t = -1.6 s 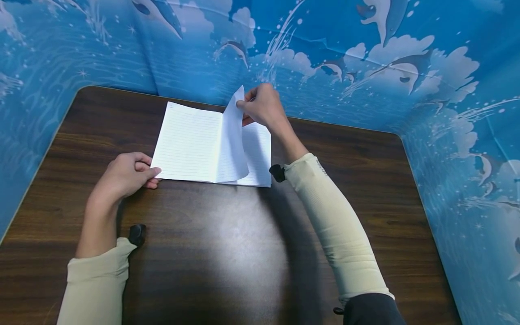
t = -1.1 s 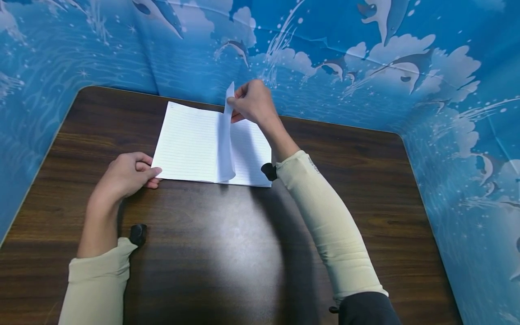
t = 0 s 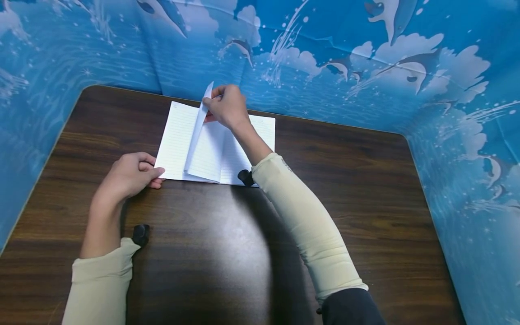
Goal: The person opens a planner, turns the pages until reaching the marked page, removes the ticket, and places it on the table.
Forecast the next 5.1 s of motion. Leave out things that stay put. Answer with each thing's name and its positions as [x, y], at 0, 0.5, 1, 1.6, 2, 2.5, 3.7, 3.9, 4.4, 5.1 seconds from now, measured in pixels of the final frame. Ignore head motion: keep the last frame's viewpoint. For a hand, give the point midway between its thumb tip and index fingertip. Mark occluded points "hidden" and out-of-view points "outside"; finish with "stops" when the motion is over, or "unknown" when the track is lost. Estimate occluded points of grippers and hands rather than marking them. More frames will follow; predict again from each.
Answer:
right hand: [200, 100] [189, 110] [185, 119] [176, 134] [176, 134] [178, 136] [245, 135] [250, 136] [252, 135] [256, 131]

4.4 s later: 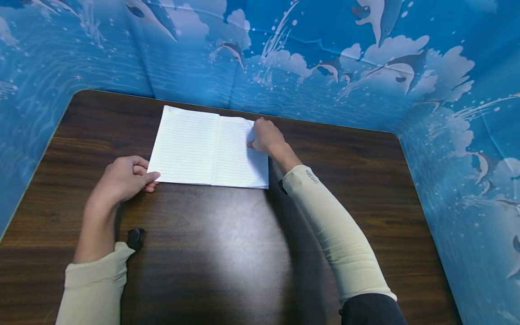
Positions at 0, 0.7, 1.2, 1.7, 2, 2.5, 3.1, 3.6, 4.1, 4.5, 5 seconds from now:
right hand: [246, 136] [249, 132] [256, 131] [257, 128] [254, 128] [251, 124] [246, 118] [223, 110] [200, 110] [187, 108] [180, 113]

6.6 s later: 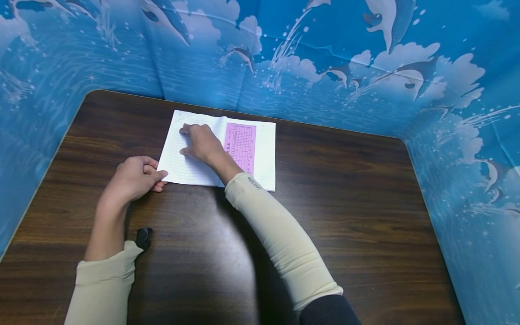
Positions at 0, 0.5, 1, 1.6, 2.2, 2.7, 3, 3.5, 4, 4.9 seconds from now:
pink paper ticket: [239, 151] [239, 151] [239, 151] [239, 151] [239, 151] [242, 156] [242, 155] [244, 154] [248, 154] [268, 148]
right hand: [173, 140] [174, 141] [196, 129] [227, 132] [241, 137] [242, 137] [242, 139] [245, 135] [251, 133] [272, 127]

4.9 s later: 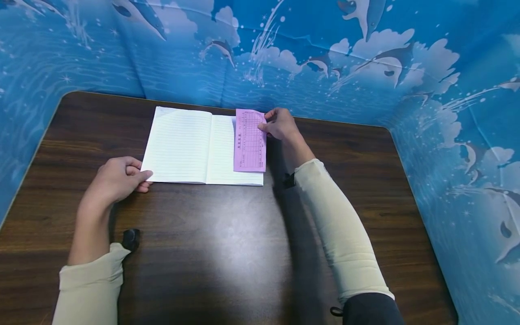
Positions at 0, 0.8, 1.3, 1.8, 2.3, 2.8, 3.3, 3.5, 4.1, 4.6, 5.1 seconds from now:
white lined notebook: [207, 148] [207, 148] [208, 147] [208, 148] [207, 147] [207, 148] [207, 148] [207, 148] [207, 146] [208, 145] [220, 142]
pink paper ticket: [250, 141] [292, 147] [298, 151] stops
left hand: [139, 170] [139, 170] [139, 170] [139, 170] [139, 170] [139, 170] [139, 170] [140, 170] [139, 168] [140, 158] [174, 144]
right hand: [256, 122] [296, 130] [301, 135] [301, 134] [301, 129] [272, 139] [258, 151] stops

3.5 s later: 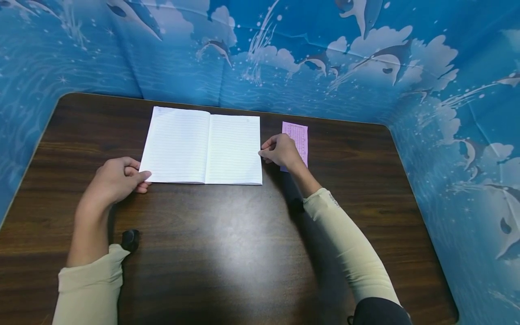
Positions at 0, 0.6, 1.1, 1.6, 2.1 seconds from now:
white lined notebook: [206, 148] [205, 147] [206, 145] [218, 142] [235, 145]
left hand: [138, 171] [137, 169] [138, 159] [171, 145] [210, 145]

